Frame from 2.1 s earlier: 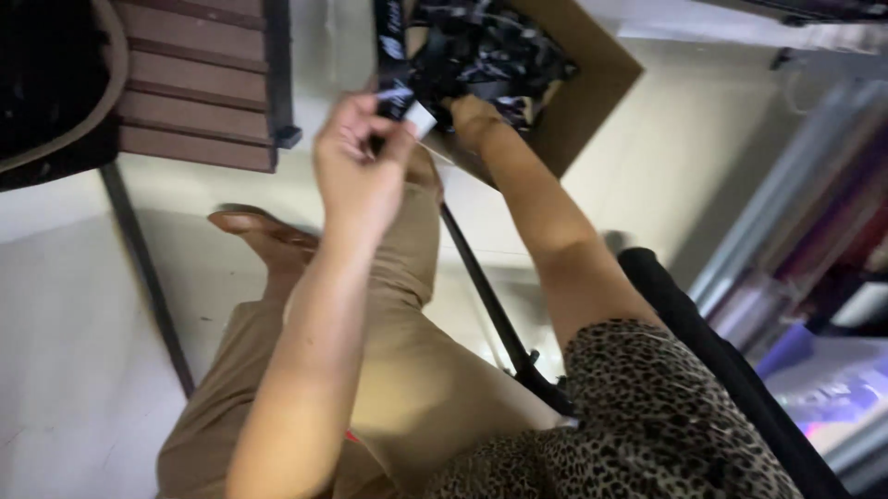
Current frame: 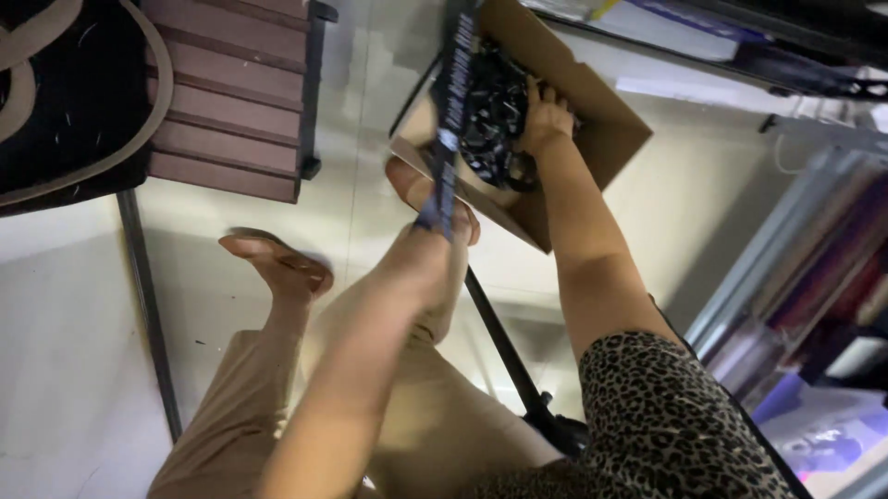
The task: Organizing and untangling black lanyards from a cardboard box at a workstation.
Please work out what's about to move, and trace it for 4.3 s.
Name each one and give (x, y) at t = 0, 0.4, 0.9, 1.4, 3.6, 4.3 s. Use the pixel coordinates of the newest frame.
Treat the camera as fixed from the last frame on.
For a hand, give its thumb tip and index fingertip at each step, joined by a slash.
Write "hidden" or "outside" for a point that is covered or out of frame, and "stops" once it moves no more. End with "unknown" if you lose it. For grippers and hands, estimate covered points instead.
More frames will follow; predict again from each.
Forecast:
black printed lanyard strap: (447, 139) (474, 212) (496, 235) (447, 275) (396, 128) (431, 131)
left hand: (330, 271)/(340, 241) (340, 273)/(351, 257) (505, 358)/(504, 357) (480, 319)/(463, 308) (402, 87)/(416, 108) (424, 165)/(446, 174)
right hand: (514, 149)/(532, 74) (517, 138)/(530, 114) (548, 190)/(580, 125) (487, 326)/(486, 293) (465, 231)/(458, 201) (475, 164)/(463, 87)

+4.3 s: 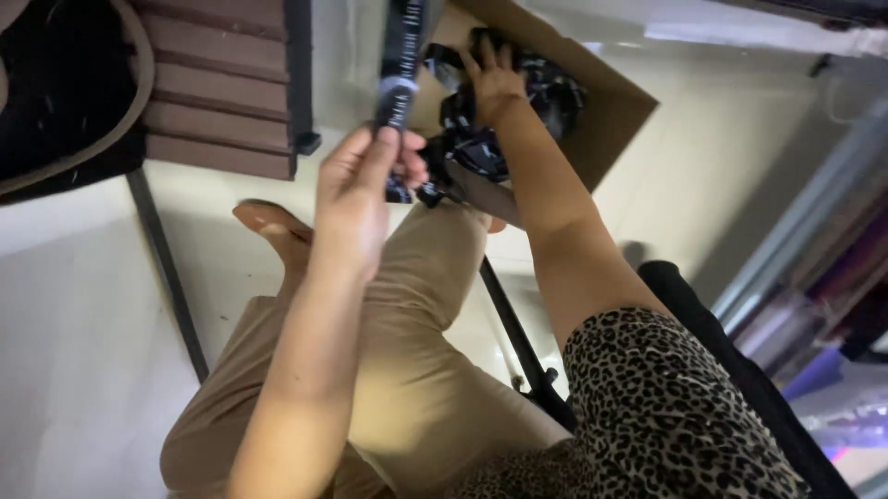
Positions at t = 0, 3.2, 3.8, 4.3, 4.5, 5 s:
black printed lanyard strap: (397, 97) (377, 235) (385, 297) (606, 185) (374, 171) (408, 102)
left hand: (392, 135)/(417, 143) (394, 279)/(391, 301) unknown
right hand: (475, 130)/(459, 46) (373, 84)/(427, 104) (380, 354)/(374, 339) (675, 234)/(674, 209) (628, 158)/(615, 159) (374, 2)/(388, 19)

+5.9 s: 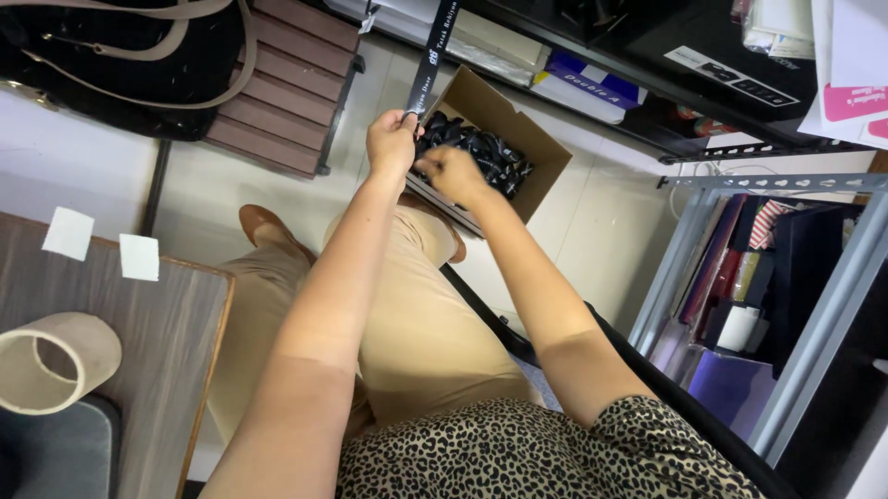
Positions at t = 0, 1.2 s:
left hand: (412, 114)/(417, 115) (570, 212)/(497, 114)
right hand: (420, 162)/(420, 164) (408, 103)/(408, 108)

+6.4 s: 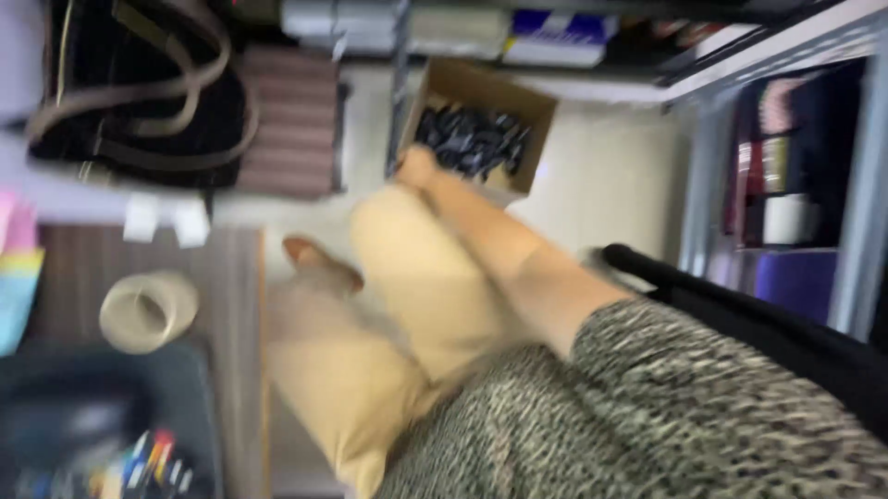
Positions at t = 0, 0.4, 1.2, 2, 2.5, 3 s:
black printed lanyard strap: (398, 111) (407, 102) (406, 88) (410, 77) (385, 127) (400, 149)
right hand: (393, 174)/(401, 172) (390, 162)/(403, 161) (394, 152)/(396, 160) (394, 167)/(407, 166) (363, 230)/(382, 239) (437, 160)/(415, 166)

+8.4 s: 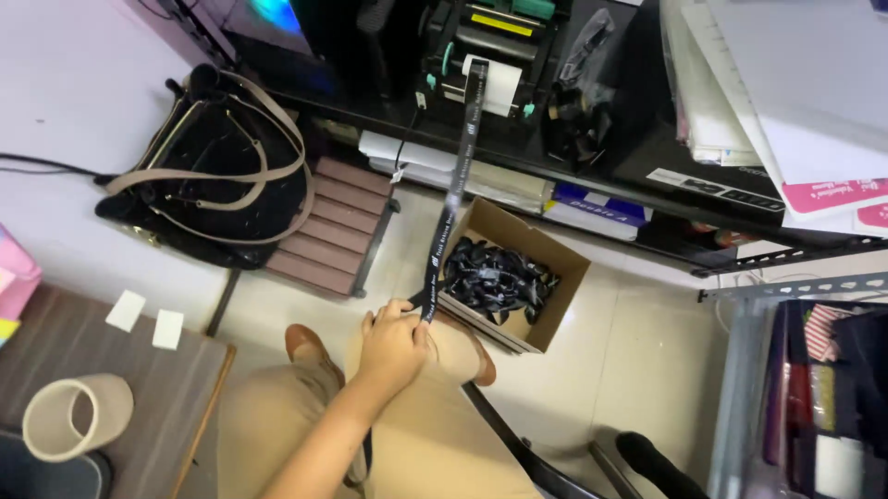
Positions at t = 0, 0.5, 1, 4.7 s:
black printed lanyard strap: (444, 236) (447, 253) (448, 286) (410, 301)
left hand: (425, 330)/(423, 337) (424, 327)/(421, 335) (425, 408)/(413, 424) (382, 412)/(372, 423)

